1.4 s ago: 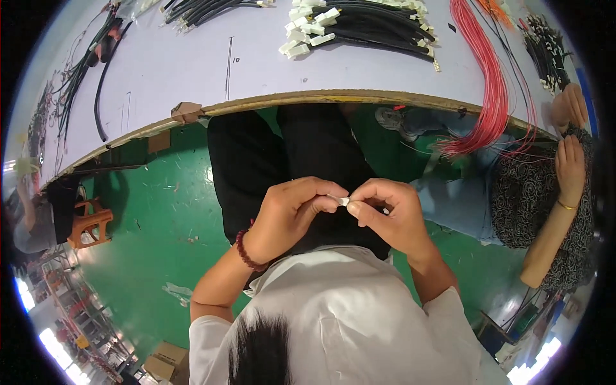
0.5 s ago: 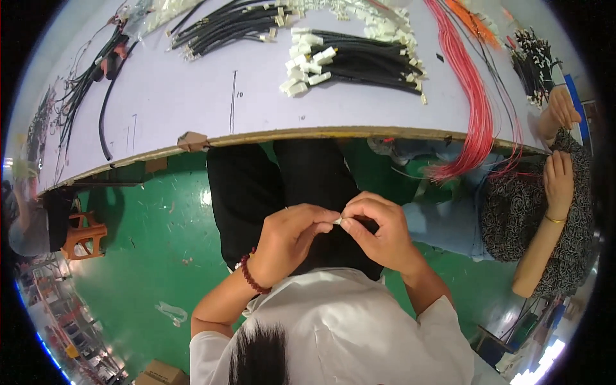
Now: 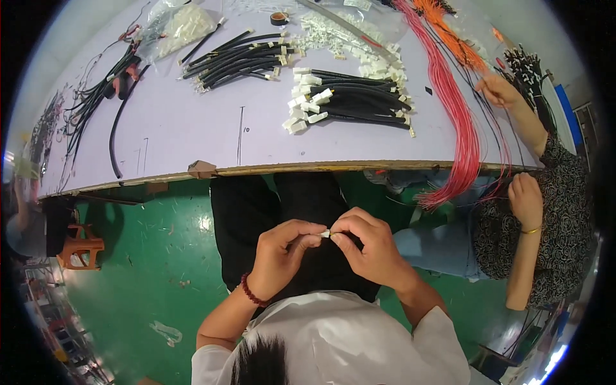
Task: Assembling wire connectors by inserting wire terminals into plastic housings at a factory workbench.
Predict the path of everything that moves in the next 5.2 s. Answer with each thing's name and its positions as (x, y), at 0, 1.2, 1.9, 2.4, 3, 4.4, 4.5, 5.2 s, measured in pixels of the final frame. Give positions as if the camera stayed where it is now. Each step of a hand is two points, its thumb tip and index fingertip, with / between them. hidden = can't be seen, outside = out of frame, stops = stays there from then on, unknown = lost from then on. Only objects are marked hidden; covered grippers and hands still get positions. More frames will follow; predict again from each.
black sleeved cable with white connectors: (350, 237) (329, 209) (342, 227) (345, 236) (349, 233) (359, 216) (367, 203) hidden
small white plastic clip: hidden hidden (325, 220) (329, 234) (338, 231) hidden hidden hidden
left hand: (315, 238)/(321, 229) (303, 217)/(310, 210) (319, 224)/(331, 221) (325, 237)/(332, 235) (320, 233)/(329, 220) (313, 228)/(313, 199) (307, 223)/(307, 192) (278, 200)/(286, 184)
right hand: (336, 237)/(338, 231) (340, 58)/(344, 54) (333, 218)/(333, 211) (336, 238)/(330, 229) (339, 234)/(340, 223) (346, 220)/(349, 208) (352, 210)/(355, 197) (360, 73)/(357, 62)

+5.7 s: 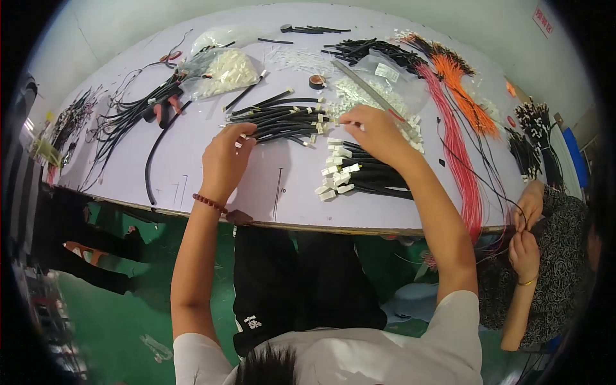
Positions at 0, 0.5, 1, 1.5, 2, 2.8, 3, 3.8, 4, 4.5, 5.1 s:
black sleeved cable with white connectors: hidden hidden (336, 256) (363, 291) (361, 298) (358, 304) (361, 307) (361, 308) (357, 306) (358, 295) (354, 294)
left hand: (251, 142)/(253, 130) (282, 199)/(286, 187) (307, 245)/(315, 236) (335, 291)/(332, 265) (330, 295)/(326, 290) (330, 296)/(332, 303) (328, 301)/(329, 307) (336, 304)/(334, 306) (336, 296)/(333, 292) (330, 289)/(330, 287) (329, 284)/(331, 283)
right hand: (348, 129)/(345, 123) (326, 121)/(321, 115) (362, 278)/(358, 267) (356, 292)/(359, 279) (360, 297)/(364, 288) (347, 303)/(357, 294) (344, 305)/(346, 304) (346, 301)/(349, 297) (344, 299)/(347, 292) (344, 291)/(344, 285) (337, 292)/(339, 288)

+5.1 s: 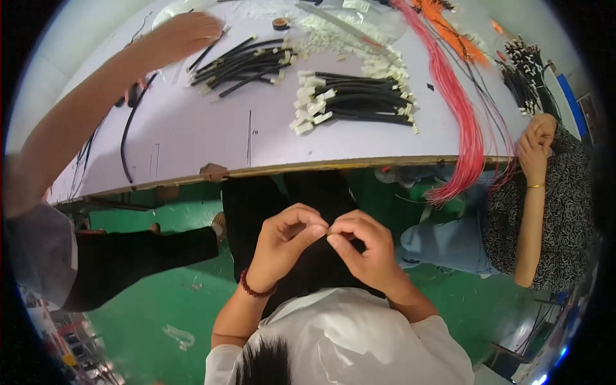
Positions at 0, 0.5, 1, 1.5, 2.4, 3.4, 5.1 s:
black sleeved cable with white connectors: (352, 239) (367, 233) (393, 225) (407, 206) (392, 235) (357, 276) (360, 249)
white plastic connector housing: hidden hidden hidden hidden hidden (318, 231) (327, 246)
left hand: (322, 230)/(325, 227) (336, 219)/(335, 215) (375, 189)/(371, 186) (347, 57)/(351, 52) (344, 51)/(341, 48) (316, 238)/(322, 224) (323, 253)/(326, 245)
right hand: (332, 238)/(335, 233) (346, 225)/(352, 223) (381, 201)/(385, 198) (411, 178)/(412, 177) (382, 205)/(380, 204) (343, 244)/(341, 244) (342, 248)/(339, 246)

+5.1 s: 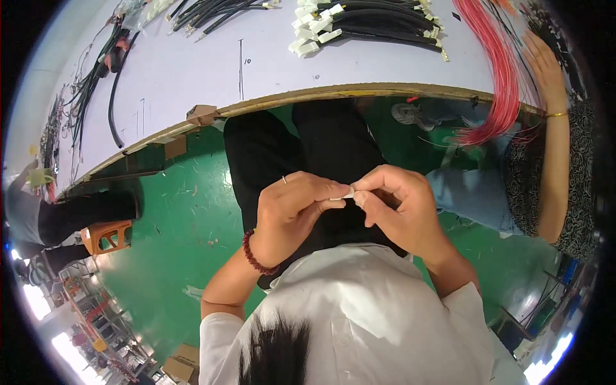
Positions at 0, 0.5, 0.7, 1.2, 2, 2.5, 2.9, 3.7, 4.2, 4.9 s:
black sleeved cable with white connectors: (383, 198) (379, 187) (377, 183) (381, 181) (351, 145) (358, 148) (359, 147) (360, 152) (362, 151) (360, 159)
white plastic connector housing: (343, 194) (334, 182) (331, 177) (338, 176) (317, 161) (323, 164) (328, 165) (327, 170) (327, 170) (324, 164)
small white plastic clip: hidden hidden hidden hidden hidden hidden hidden hidden outside (335, 150)
right hand: (361, 196)/(357, 194) (357, 191)/(355, 185) (354, 183)/(355, 181) (357, 180)/(360, 177) outside outside outside outside outside (341, 153)/(339, 142)

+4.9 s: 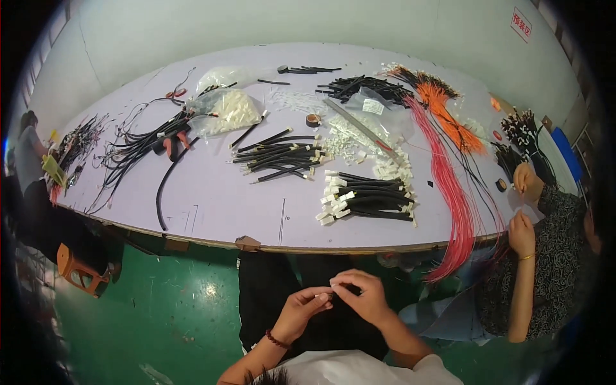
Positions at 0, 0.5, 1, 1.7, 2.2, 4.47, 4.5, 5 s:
black sleeved cable with white connectors: (348, 293) (346, 307) (355, 315) (360, 319) (358, 320) hidden hidden hidden
white plastic connector housing: (321, 295) (321, 305) (332, 308) (334, 316) (336, 317) hidden hidden hidden
small white plastic clip: (333, 285) (331, 303) (338, 308) (347, 315) (345, 319) hidden hidden hidden
black sleeved cable with bare terminals: (279, 173) (279, 173) hidden hidden hidden (280, 167) (281, 166) (349, 274)
left hand: (324, 296)/(330, 290) (323, 305)/(330, 302) (338, 307)/(340, 311) (339, 318)/(343, 312) (332, 315)/(334, 309) (274, 175)/(274, 169) (275, 174)/(275, 169) (317, 271)/(313, 246)
right hand: (337, 287)/(336, 280) (333, 308)/(335, 301) (344, 316)/(346, 305) (351, 317)/(352, 310) (347, 323)/(350, 314) (367, 171)/(365, 162) (367, 170)/(365, 159) (358, 295)/(360, 284)

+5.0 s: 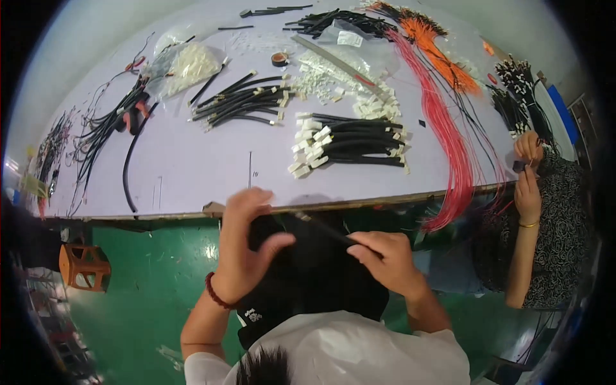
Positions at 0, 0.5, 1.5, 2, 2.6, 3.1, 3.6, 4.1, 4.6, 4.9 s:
black sleeved cable with bare terminals: (335, 234) (335, 259) (350, 281) (349, 279) (349, 278) (346, 273) (350, 268) (351, 269) (358, 267) (362, 261)
left hand: (295, 235)/(286, 208) (299, 242)/(307, 236) (324, 263)/(331, 256) (326, 265)/(329, 261) (322, 265)/(322, 262) (315, 258)/(318, 256) (323, 255)/(324, 245) (325, 254)/(327, 251) (331, 255)/(332, 253) (334, 244)/(334, 248)
right hand: (347, 258)/(347, 245) (340, 267)/(343, 254) (341, 269)/(332, 270) (341, 267)/(331, 270) (332, 272)/(326, 267) (330, 268)/(332, 262) (342, 258)/(340, 257) (342, 260)/(338, 258) (342, 262)/(340, 259) (345, 258)/(342, 254)

